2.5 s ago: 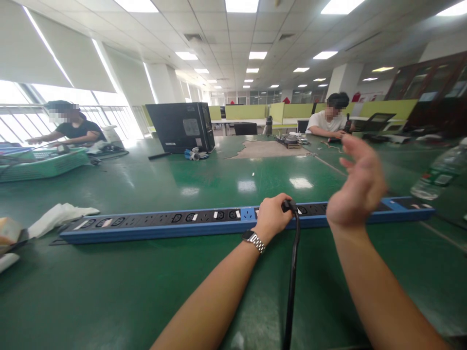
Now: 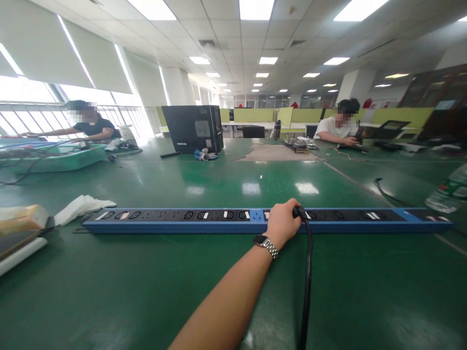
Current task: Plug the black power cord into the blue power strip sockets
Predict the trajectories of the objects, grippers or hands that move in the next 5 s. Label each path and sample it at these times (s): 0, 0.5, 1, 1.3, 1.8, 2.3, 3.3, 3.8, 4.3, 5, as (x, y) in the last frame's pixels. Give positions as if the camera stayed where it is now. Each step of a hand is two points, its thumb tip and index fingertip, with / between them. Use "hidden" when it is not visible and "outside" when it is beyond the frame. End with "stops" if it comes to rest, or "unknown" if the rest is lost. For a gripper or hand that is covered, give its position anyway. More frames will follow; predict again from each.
black power cord with plug: (299, 212) (299, 211) (297, 200) (281, 188) (206, 175) (209, 206) (210, 202) (252, 209) (256, 211) (256, 211)
left hand: (299, 217)/(300, 209) (299, 217)/(301, 209) (303, 207)/(299, 197) (290, 192)/(283, 184) (217, 179)/(209, 170) (215, 211)/(214, 202) (219, 209)/(216, 199) (258, 214)/(256, 204) (258, 217)/(260, 208) (257, 217)/(260, 209)

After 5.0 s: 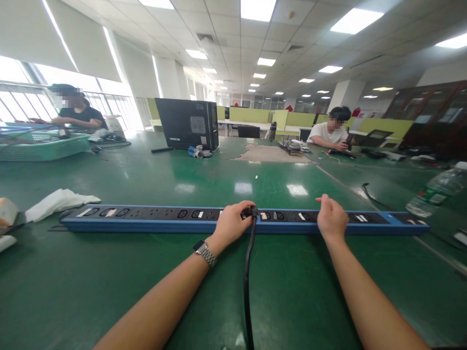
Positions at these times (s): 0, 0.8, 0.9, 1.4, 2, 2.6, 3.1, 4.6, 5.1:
black power cord with plug: (252, 212) (293, 208) (295, 207) (292, 207) (296, 210) (295, 212) (231, 194) (250, 210) (249, 204)
left hand: (254, 218)/(257, 209) (295, 212)/(296, 205) (295, 212)/(296, 205) (295, 213)/(295, 206) (296, 216)/(298, 207) (295, 217)/(295, 210) (241, 197)/(237, 189) (254, 214)/(255, 206) (256, 211)/(255, 201)

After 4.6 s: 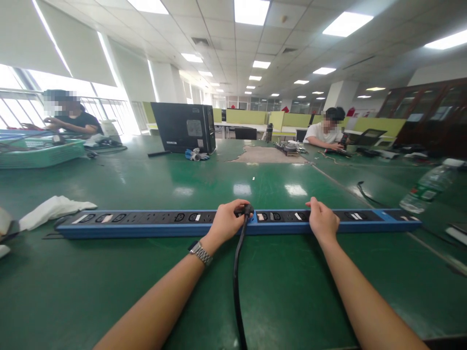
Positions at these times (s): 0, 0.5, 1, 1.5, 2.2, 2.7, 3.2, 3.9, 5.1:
black power cord with plug: (247, 211) (245, 206) (288, 209) (292, 209) (234, 205) (203, 209) (204, 208) (248, 210) (288, 207)
left hand: (250, 215)/(252, 207) (252, 212)/(251, 202) (292, 215)/(292, 207) (291, 215)/(293, 207) (241, 208)/(238, 200) (209, 213)/(208, 205) (212, 214)/(209, 204) (251, 214)/(252, 206) (291, 213)/(292, 206)

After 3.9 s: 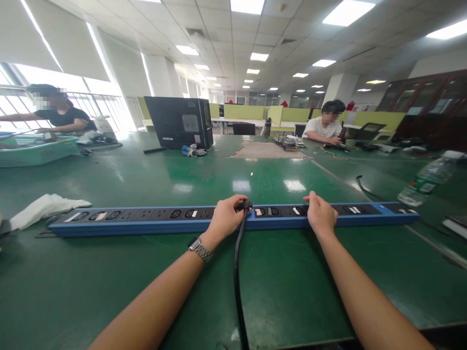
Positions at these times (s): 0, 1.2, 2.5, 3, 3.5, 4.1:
black power cord with plug: (246, 205) (286, 202) (202, 203) (201, 207) (243, 205) (264, 203)
left hand: (249, 209)/(250, 201) (289, 208)/(290, 201) (208, 207)/(206, 199) (207, 211)/(206, 202) (248, 210)/(247, 202) (268, 207)/(266, 199)

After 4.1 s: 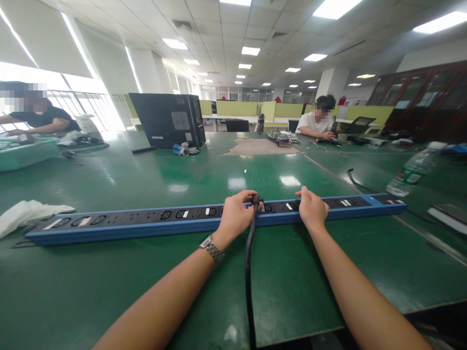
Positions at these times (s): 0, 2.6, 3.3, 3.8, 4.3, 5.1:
black power cord with plug: (256, 200) (185, 207) (214, 200) (240, 207) (276, 200) (277, 189)
left hand: (260, 204)/(258, 196) (187, 211)/(187, 202) (218, 205)/(216, 196) (240, 211)/(243, 203) (280, 203)/(281, 197) (281, 192)/(278, 184)
right hand: (304, 188)/(295, 196) (299, 188)/(287, 177) (292, 191)/(292, 195) (293, 190)/(292, 196) stops

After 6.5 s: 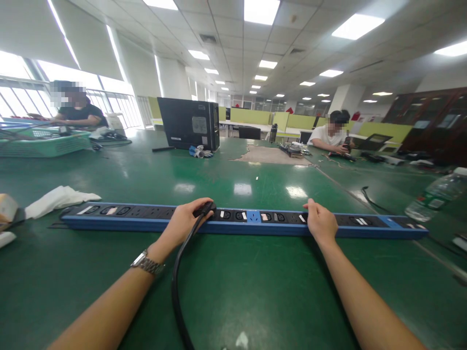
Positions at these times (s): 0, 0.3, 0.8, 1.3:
black power cord with plug: (209, 207) (210, 209) (250, 210) (255, 209)
left hand: (214, 213)/(214, 205) (217, 212)/(214, 203) (254, 213)/(254, 206) (256, 214)/(258, 205)

